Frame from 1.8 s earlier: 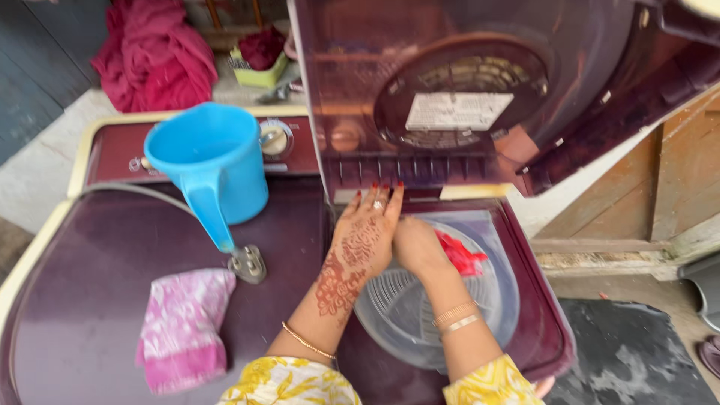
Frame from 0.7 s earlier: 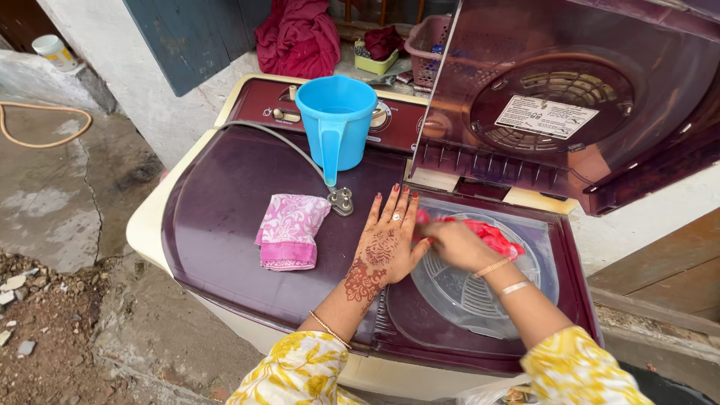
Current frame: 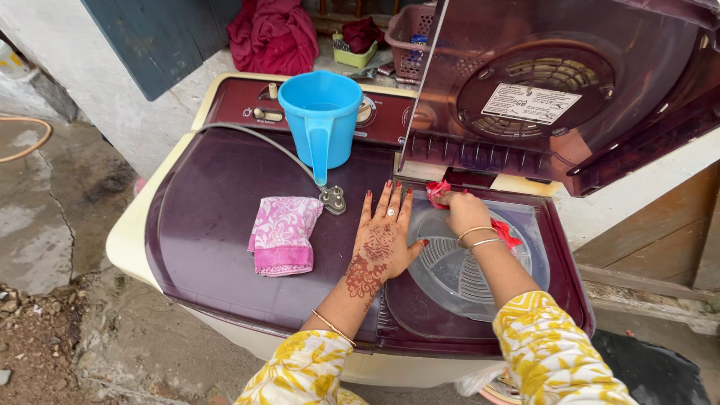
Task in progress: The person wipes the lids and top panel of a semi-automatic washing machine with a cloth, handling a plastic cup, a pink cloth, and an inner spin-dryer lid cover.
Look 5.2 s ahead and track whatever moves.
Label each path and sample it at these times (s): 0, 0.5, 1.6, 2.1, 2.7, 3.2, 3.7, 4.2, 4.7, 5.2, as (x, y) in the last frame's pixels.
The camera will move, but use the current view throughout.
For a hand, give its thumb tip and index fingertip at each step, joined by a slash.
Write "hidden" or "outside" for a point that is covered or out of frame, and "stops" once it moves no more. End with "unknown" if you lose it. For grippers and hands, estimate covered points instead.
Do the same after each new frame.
red cloth: (491, 225) (493, 221) (548, 269) (546, 250) (567, 286) (549, 275) (530, 228) (538, 246) (539, 246) (534, 229)
right hand: (451, 215)/(434, 200) (460, 218)/(443, 208) (560, 297)/(539, 279) (535, 230)/(519, 217) (568, 263)/(542, 249) (538, 267)/(540, 249) (510, 226)/(515, 210) (512, 246)/(523, 226) (512, 245)/(528, 223) (512, 228)/(520, 209)

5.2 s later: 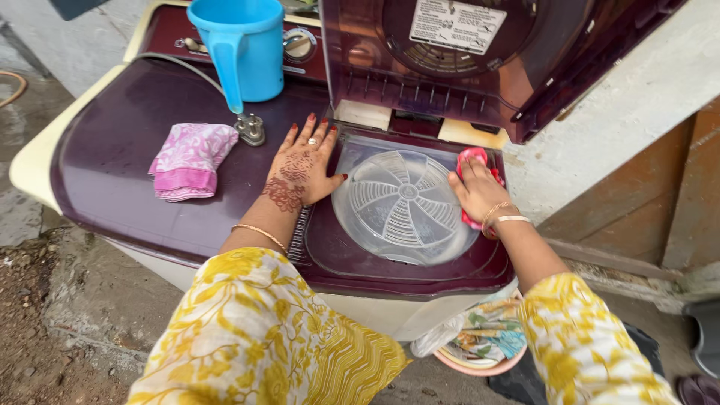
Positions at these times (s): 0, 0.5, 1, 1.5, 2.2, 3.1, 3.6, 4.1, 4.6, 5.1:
red cloth: (475, 180) (478, 238) (444, 252) (449, 267) (452, 283) (462, 299) (499, 283) (482, 285) (455, 272) (491, 279)
right hand: (452, 177)/(466, 160) (450, 234)/(464, 212) (424, 253)/(421, 221) (430, 252)/(418, 229) (413, 239)/(410, 219) (452, 281)/(437, 264) (473, 222)/(465, 209) (456, 238)/(450, 226) (414, 219)/(410, 209) (453, 227)/(439, 219)

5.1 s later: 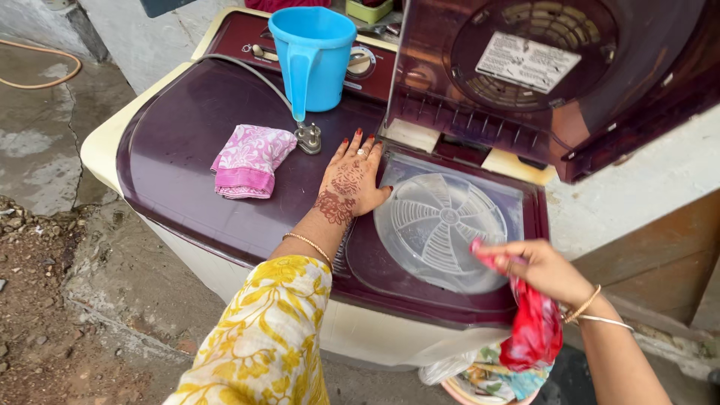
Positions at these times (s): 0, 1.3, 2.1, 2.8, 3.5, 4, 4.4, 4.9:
red cloth: (531, 315) (457, 258) (428, 257) (418, 230) (417, 274) (490, 320) (474, 323) (436, 295)
left hand: (389, 190)/(377, 141) (391, 192)/(378, 140) (397, 195)/(381, 141) (400, 182)/(389, 141) (406, 172)/(392, 133) (409, 173)/(394, 135) (401, 178)/(384, 137) (397, 183)/(379, 145)
right hand: (495, 257)/(481, 247) (431, 219)/(426, 200) (398, 217)/(393, 212) (405, 177)/(400, 162) (401, 242)/(385, 228) (487, 303)/(464, 281) (488, 333)/(466, 298) (440, 306)/(420, 276)

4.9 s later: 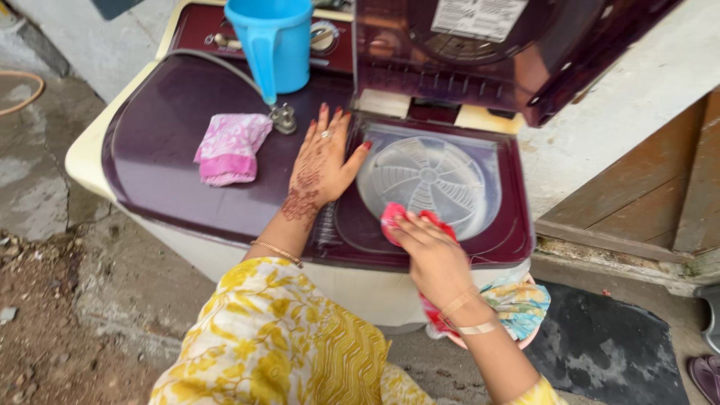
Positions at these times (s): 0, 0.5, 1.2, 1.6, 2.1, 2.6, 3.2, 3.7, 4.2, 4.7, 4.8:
red cloth: (419, 247) (448, 279) (458, 261) (492, 280) (512, 265) (506, 219) (494, 222) (498, 210) (495, 191) (496, 168) (494, 160)
right hand: (423, 257)/(402, 232) (458, 250)/(439, 236) (469, 274)/(452, 251) (497, 244)/(487, 229) (522, 267)/(506, 231) (516, 239)/(527, 197) (484, 238)/(484, 218) (484, 216)/(487, 202) (484, 203)/(486, 180) (492, 182)/(489, 163) (490, 172)/(487, 154)

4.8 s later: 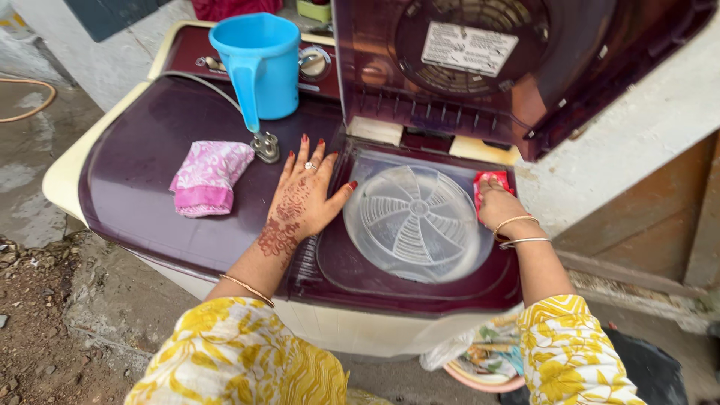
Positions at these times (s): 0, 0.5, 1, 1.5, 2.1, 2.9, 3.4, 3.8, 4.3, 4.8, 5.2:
red cloth: (491, 188) (493, 206) (476, 272) (368, 288) (495, 283) (352, 272) (353, 229) (345, 248) (349, 221) (346, 233) (344, 231)
left hand: (352, 186)/(331, 151) (345, 181)/(325, 149) (330, 179)/(308, 153) (328, 188)/(304, 161) (338, 202)/(315, 169) (313, 219)/(310, 179) (314, 211)/(311, 172) stops
right hand: (485, 200)/(484, 181) (483, 215)/(485, 196) (469, 289)/(468, 275) (344, 308)/(350, 295) (489, 299)/(490, 294) (336, 293)/(335, 271) (338, 240)/(336, 222) (320, 277)/(330, 249) (335, 250)/(336, 222) (332, 265)/(334, 239) (337, 264)/(334, 243)

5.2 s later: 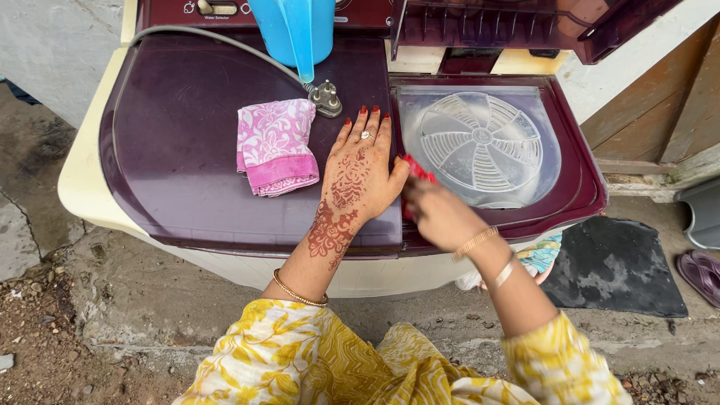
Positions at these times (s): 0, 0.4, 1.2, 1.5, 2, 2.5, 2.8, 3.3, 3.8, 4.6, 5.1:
red cloth: (416, 177) (415, 166) (417, 173) (410, 120) (408, 104) (423, 202) (446, 227) (438, 235) (519, 228) (570, 190) (498, 133)
right hand: (418, 212)/(406, 192) (413, 204)/(408, 194) (418, 204)/(405, 184) (401, 145)/(398, 130) (400, 126)/(399, 120) (430, 225)/(408, 203) (454, 259)/(430, 237) (439, 275)/(423, 249) (528, 255)/(510, 239) (590, 194)/(558, 186) (499, 155)/(475, 138)

